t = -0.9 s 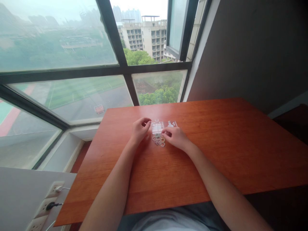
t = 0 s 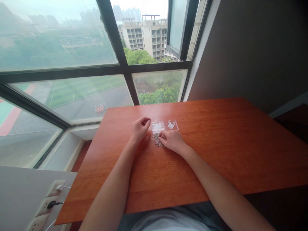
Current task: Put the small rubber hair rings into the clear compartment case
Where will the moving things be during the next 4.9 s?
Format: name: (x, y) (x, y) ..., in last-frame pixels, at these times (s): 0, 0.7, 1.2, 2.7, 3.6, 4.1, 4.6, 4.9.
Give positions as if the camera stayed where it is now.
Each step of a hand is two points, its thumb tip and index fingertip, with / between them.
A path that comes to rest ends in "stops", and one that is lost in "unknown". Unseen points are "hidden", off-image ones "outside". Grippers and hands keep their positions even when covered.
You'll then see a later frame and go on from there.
small rubber hair ring: (159, 136) (166, 125) (165, 126) (155, 125) hidden hidden hidden hidden
left hand: (151, 121)/(151, 121) (152, 123)/(154, 123) (164, 129)/(165, 129) (152, 125)/(153, 125) stops
right hand: (160, 138)/(160, 138) (168, 126)/(168, 127) (167, 127)/(167, 127) (168, 128)/(166, 127) (167, 133)/(165, 132) (161, 139)/(157, 137) (161, 136)/(159, 135) (162, 135)/(160, 134)

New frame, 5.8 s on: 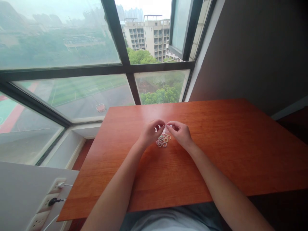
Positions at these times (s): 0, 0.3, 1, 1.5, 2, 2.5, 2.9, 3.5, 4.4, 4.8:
small rubber hair ring: (166, 125) (165, 125) (156, 126) (156, 126) hidden hidden hidden hidden hidden hidden
small rubber hair ring: hidden hidden hidden hidden hidden (161, 138) (165, 128) (168, 123) (167, 126) (164, 124)
left hand: (164, 128)/(165, 127) (164, 128)/(165, 129) (152, 121)/(151, 121) (153, 123)/(154, 122) (153, 123)/(154, 122) (154, 123)/(155, 122) (154, 123)/(155, 123) (158, 124)/(159, 124) (166, 128)/(166, 128) (163, 125)/(163, 127)
right hand: (168, 127)/(166, 126) (168, 127)/(166, 127) (166, 129)/(165, 129) (164, 136)/(162, 136) (164, 140)/(162, 140) (163, 139)/(162, 139) (167, 130)/(166, 130) (170, 125)/(169, 125) (168, 127)/(168, 129) (168, 127)/(167, 127)

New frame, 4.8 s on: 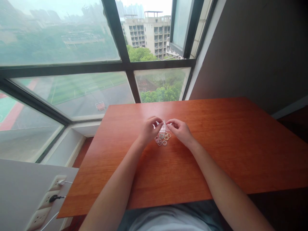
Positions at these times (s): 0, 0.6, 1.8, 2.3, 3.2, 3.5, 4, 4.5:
small rubber hair ring: (164, 123) (158, 122) hidden hidden hidden hidden hidden hidden
small rubber hair ring: hidden hidden (161, 137) (161, 135) (166, 126) (165, 126) (157, 122) hidden
left hand: (163, 123)/(163, 125) (152, 117)/(150, 118) (152, 119)/(153, 118) (152, 119)/(153, 118) (164, 128)/(166, 129) (163, 127)/(165, 128) (151, 118)/(151, 118) (152, 119)/(152, 118)
right hand: (168, 125)/(166, 125) (165, 137)/(163, 135) (164, 138)/(162, 137) (165, 138)/(163, 138) (167, 128)/(167, 128) (167, 128)/(166, 126) (166, 130)/(165, 128) (166, 131)/(164, 129)

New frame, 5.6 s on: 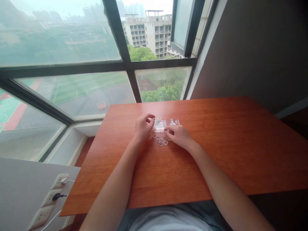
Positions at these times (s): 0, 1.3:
small rubber hair ring: (164, 132) (165, 125)

